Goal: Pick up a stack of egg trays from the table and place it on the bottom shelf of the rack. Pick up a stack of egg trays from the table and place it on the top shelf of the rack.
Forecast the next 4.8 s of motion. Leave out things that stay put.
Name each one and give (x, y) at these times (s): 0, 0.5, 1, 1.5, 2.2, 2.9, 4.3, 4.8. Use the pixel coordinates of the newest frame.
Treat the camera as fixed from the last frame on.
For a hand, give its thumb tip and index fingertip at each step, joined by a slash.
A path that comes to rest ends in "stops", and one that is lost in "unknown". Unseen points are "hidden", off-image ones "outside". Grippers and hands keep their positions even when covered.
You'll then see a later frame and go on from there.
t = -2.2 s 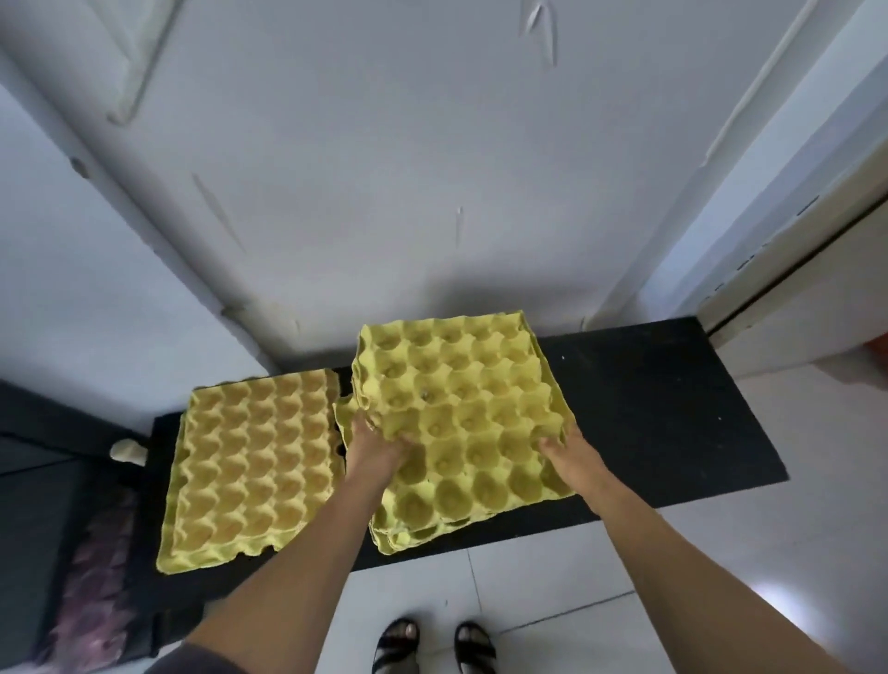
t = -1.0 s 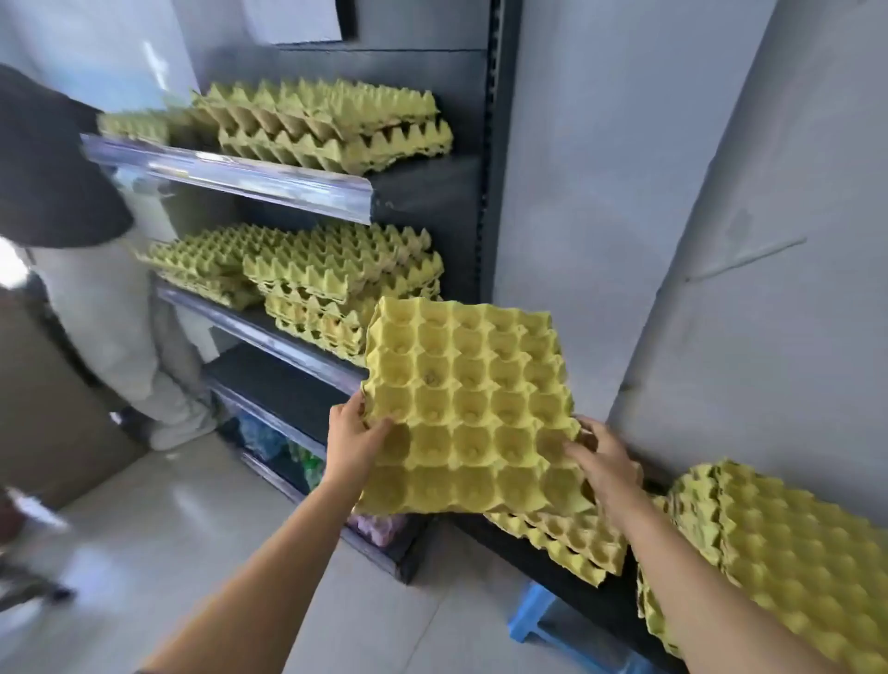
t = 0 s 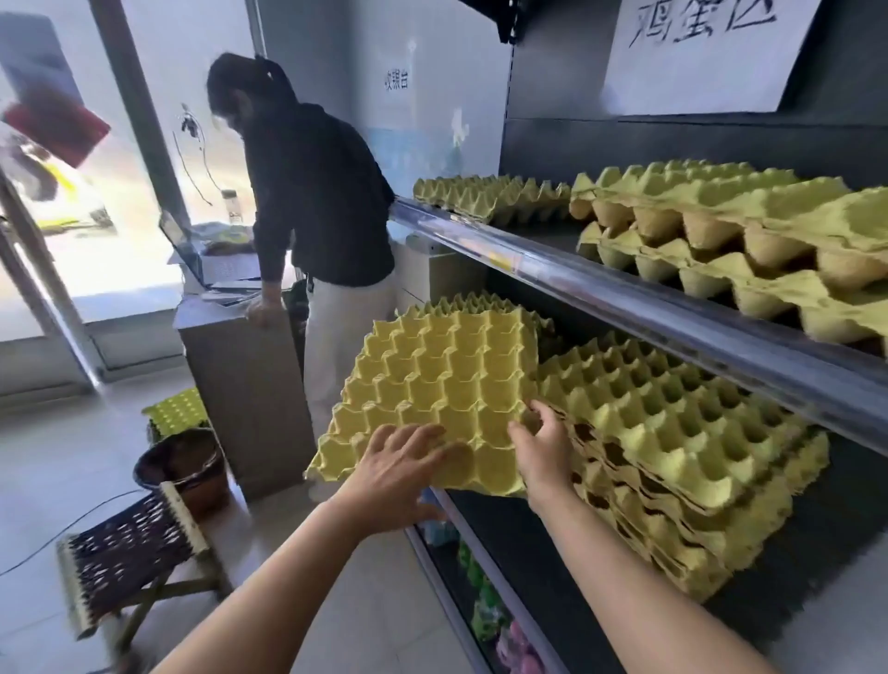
stack of yellow egg trays: (433, 396) (449, 302) (455, 299) (461, 307) (488, 320) stops
left hand: (443, 520)/(460, 448) (403, 343)/(438, 326) (428, 308)/(457, 286) (439, 331)/(456, 313) (623, 404)/(632, 410) outside outside unknown
right hand: (515, 419)/(530, 397) (452, 338)/(496, 314) (472, 311)/(504, 297) (473, 330)/(504, 323) (667, 445)/(688, 445) unknown

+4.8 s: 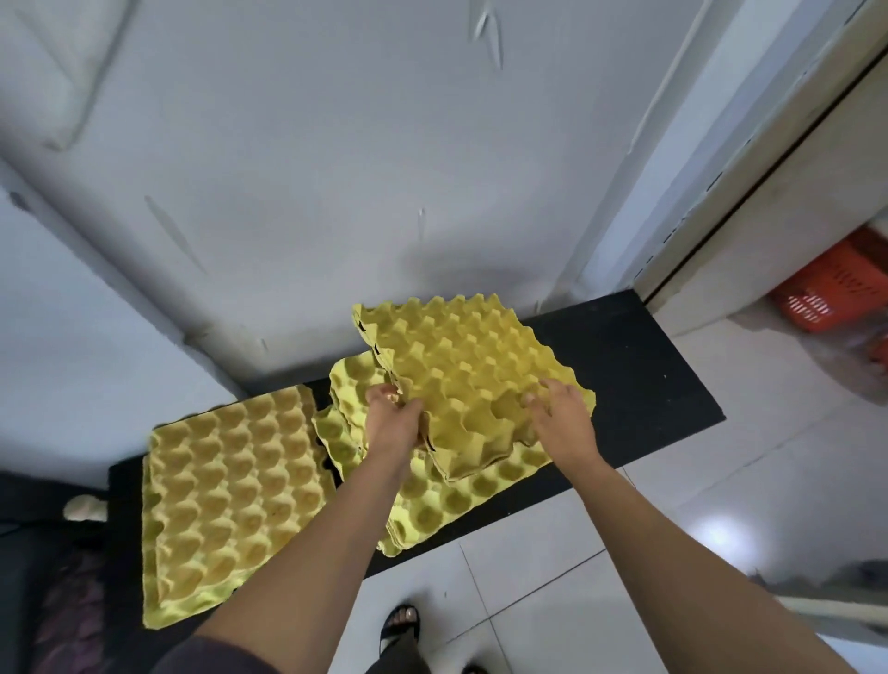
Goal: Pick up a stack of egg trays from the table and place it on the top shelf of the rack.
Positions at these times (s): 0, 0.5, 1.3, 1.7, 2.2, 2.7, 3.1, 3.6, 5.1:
stack of yellow egg trays: (469, 378) (422, 417) hidden hidden hidden hidden hidden hidden hidden
stack of yellow egg trays: (423, 452) (423, 452) (423, 452) (423, 452) (423, 452) (423, 452) (423, 452) (423, 452) (419, 416)
left hand: (417, 404)/(396, 388) (261, 528)/(252, 477) unknown
right hand: (529, 395)/(535, 382) (545, 400)/(533, 393) outside unknown

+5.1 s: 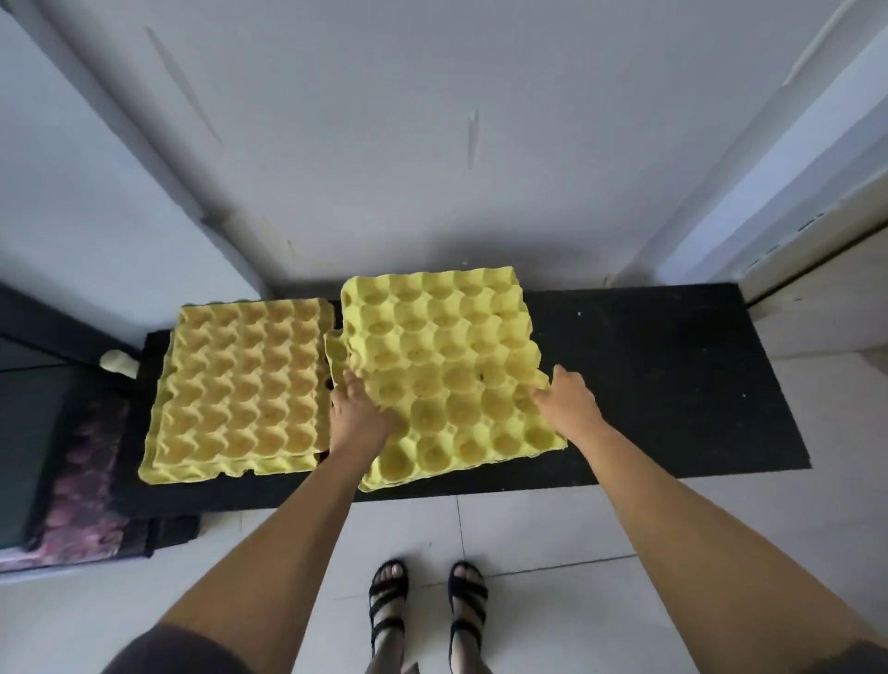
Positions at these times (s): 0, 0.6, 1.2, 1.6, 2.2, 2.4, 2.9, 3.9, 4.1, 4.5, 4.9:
stack of yellow egg trays: (447, 370) (456, 347) (476, 314) (408, 267) outside outside hidden hidden hidden hidden hidden
left hand: (395, 410)/(348, 371) (388, 393)/(359, 363) (410, 372)/(371, 328) (286, 351)/(236, 274) unknown
right hand: (533, 388)/(558, 367) (554, 388)/(561, 377) (587, 367)/(591, 363) (531, 329)/(531, 308) outside outside unknown

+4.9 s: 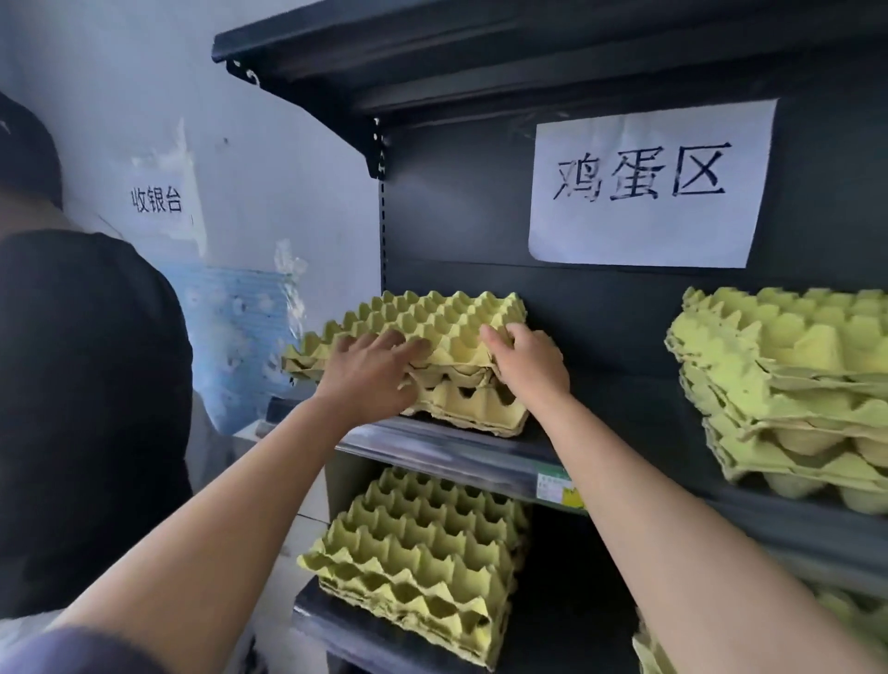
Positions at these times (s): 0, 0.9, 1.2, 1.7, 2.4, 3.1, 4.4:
stack of yellow egg trays: (416, 333) (738, 370) stops
left hand: (413, 379)/(428, 337) outside unknown
right hand: (483, 322)/(508, 325) outside outside unknown

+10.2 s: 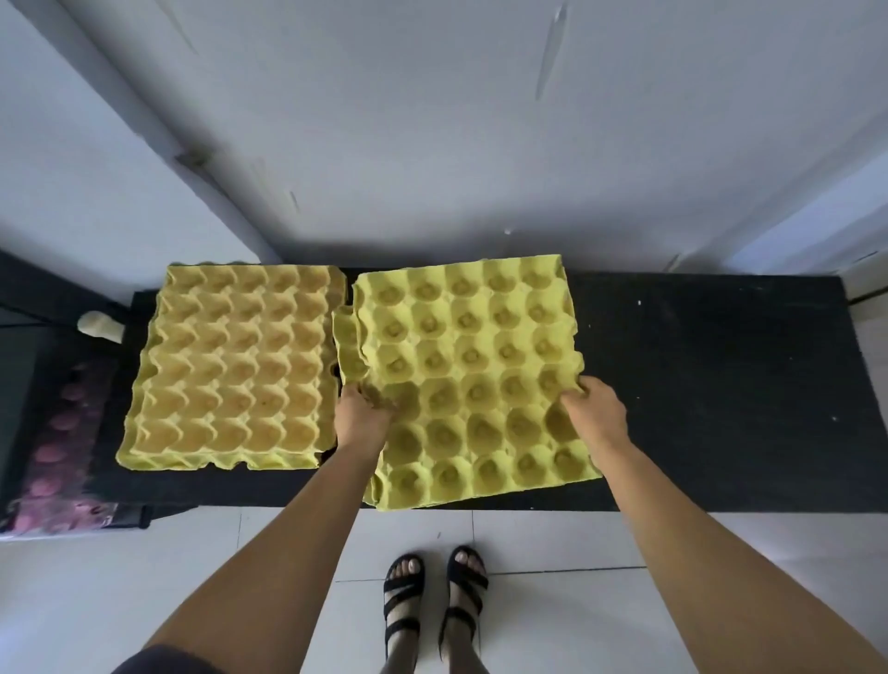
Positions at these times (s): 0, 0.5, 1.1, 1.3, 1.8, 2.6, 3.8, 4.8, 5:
stack of yellow egg trays: (472, 378) (472, 381) (482, 382) (481, 382) (479, 360) outside hidden hidden hidden
left hand: (402, 405)/(377, 396) (391, 402)/(365, 380) (404, 395)/(370, 369) (395, 381)/(360, 360) (384, 367)/(347, 334) (89, 660)/(31, 473) unknown
right hand: (570, 394)/(566, 385) (569, 404)/(570, 404) (578, 402)/(587, 389) (569, 400)/(584, 389) (589, 378)/(601, 366) (425, 206)/(465, 264) unknown

